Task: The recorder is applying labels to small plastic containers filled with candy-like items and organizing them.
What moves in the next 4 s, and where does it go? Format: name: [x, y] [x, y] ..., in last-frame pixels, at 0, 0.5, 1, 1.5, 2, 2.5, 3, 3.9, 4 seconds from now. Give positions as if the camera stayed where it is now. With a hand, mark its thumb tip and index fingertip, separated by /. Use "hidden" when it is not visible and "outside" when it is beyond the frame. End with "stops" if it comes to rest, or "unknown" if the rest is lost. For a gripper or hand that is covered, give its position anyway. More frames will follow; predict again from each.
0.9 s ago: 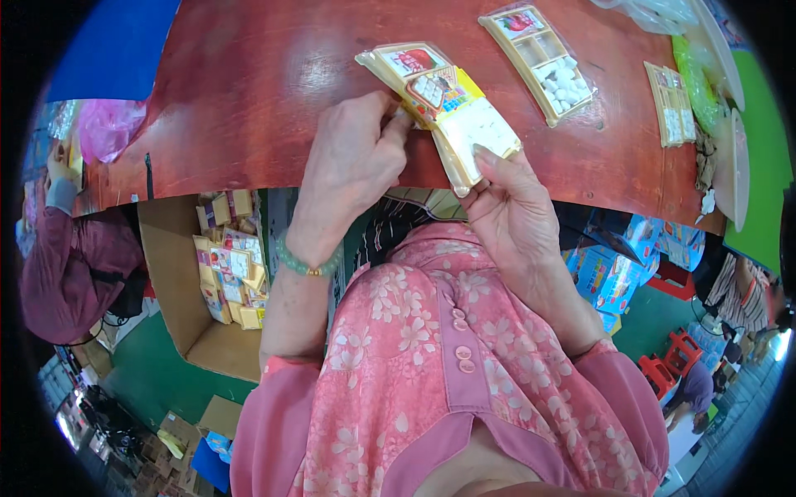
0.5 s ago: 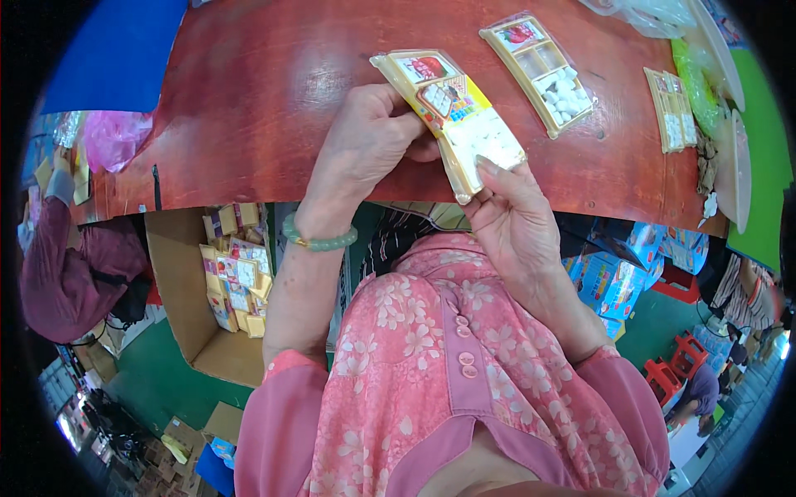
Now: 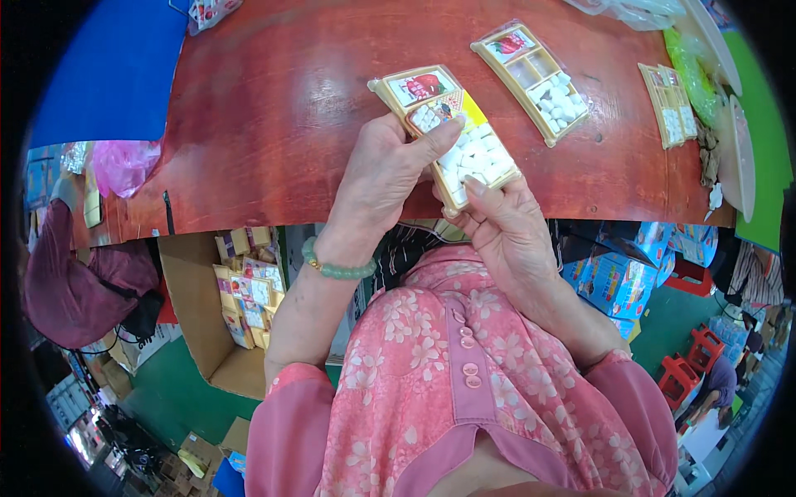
plastic candy container with yellow label: [450, 134] [419, 149] [394, 186] [420, 208] [435, 215] [442, 220] [481, 223] [494, 259] [499, 262]
left hand: [457, 123]/[456, 116] [420, 148]/[419, 130] [394, 212]/[390, 170] [434, 247]/[437, 204] [442, 243]/[433, 192] [456, 252]/[445, 192] [414, 234]/[414, 219] [460, 286]/[461, 258] [463, 291]/[465, 262]
right hand: [481, 178]/[473, 150] [492, 231]/[481, 225] [455, 209]/[456, 184] [459, 218]/[453, 196] [474, 235]/[466, 211] [482, 237]/[469, 224] [520, 214]/[495, 199] [509, 259]/[480, 233] [508, 264]/[478, 237]

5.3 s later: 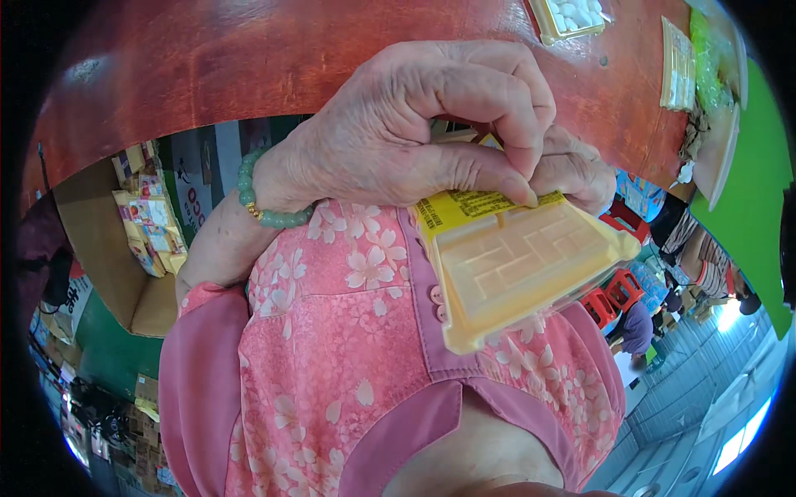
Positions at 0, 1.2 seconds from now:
plastic candy container with yellow label: [510, 242] [463, 76]
left hand: [518, 211]/[511, 181] [471, 45]/[476, 23]
right hand: [527, 210]/[509, 189] [486, 84]/[477, 55]

